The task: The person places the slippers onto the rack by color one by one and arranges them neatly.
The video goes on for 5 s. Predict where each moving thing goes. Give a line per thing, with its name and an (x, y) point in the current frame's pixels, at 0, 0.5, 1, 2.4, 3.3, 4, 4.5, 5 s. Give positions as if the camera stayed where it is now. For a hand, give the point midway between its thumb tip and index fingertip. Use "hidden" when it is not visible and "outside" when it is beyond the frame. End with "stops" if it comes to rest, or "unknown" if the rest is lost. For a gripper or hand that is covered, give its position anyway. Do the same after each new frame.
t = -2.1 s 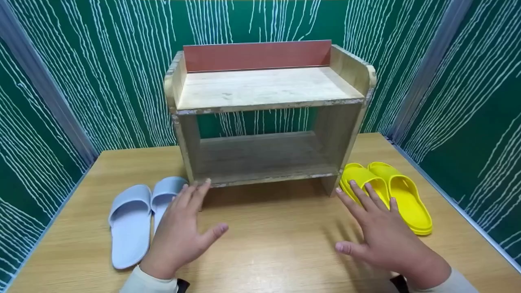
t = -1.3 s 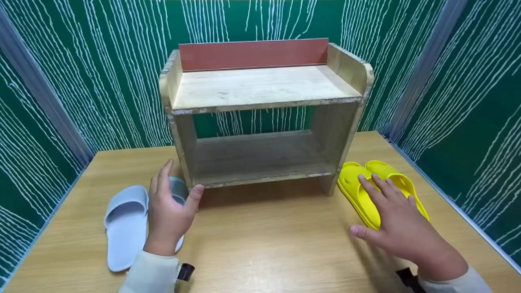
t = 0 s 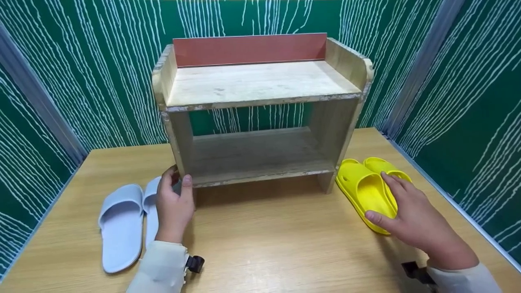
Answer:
yellow slipper: (366, 192) (366, 192) (366, 192) (366, 192) (366, 192) (369, 191) (371, 190) (374, 185)
left hand: (194, 169) (193, 176) (193, 179) stops
right hand: (380, 191) (384, 193) (388, 200) (396, 223) (394, 225) (397, 222) (397, 212) (400, 206)

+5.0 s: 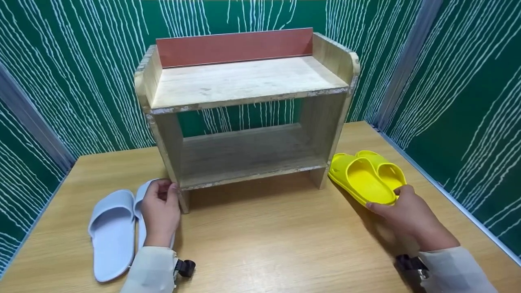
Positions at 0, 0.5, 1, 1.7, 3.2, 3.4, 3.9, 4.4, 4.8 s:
yellow slipper: (362, 179) (364, 176) (366, 173) (373, 165) (398, 154) (403, 154) (416, 152) (408, 153) (378, 159)
right hand: (393, 197) (393, 189) (396, 182) (406, 175) (445, 166) (452, 166) (472, 167) (470, 171) (437, 179)

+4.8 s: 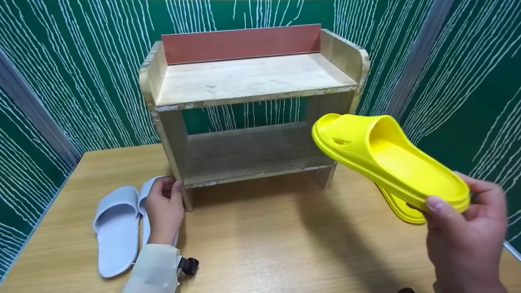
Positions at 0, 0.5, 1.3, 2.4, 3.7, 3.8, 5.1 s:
yellow slipper: (387, 160) (352, 157) (310, 147) (260, 146) (218, 153) (217, 154) (213, 163)
right hand: (448, 182) (409, 177) (359, 165) (296, 163) (240, 171) (239, 171) (230, 180)

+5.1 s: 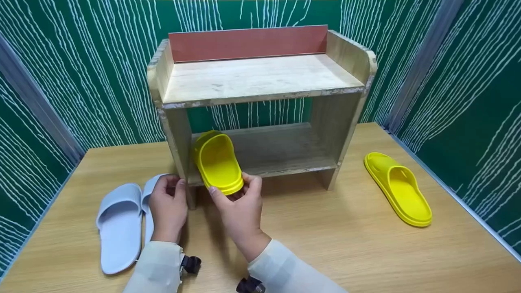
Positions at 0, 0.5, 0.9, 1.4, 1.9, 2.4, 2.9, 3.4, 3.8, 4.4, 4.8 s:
right hand: (234, 179) (232, 181) (230, 182) (231, 181) (232, 181) (234, 180) (250, 168) (253, 163) (267, 160) (309, 152) (337, 145)

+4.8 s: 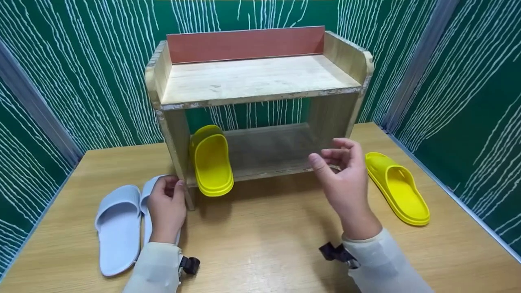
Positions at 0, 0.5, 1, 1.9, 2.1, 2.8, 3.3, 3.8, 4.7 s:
right hand: (334, 145) (380, 136) (418, 130) (456, 148) (450, 157) (437, 189) (434, 203) (429, 208) (428, 207)

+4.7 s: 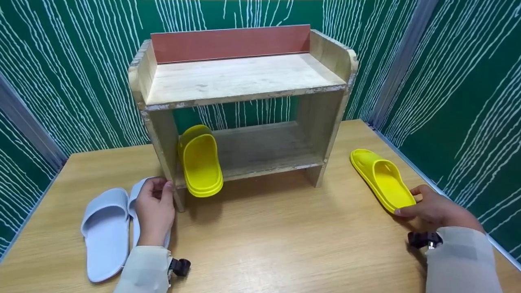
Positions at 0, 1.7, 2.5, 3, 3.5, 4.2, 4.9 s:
yellow slipper: (383, 181) (389, 163) (397, 139) (407, 127) (423, 132) (395, 149) (325, 148)
right hand: (412, 200) (419, 170) (431, 145) (449, 135) (476, 140) (457, 156) (370, 151)

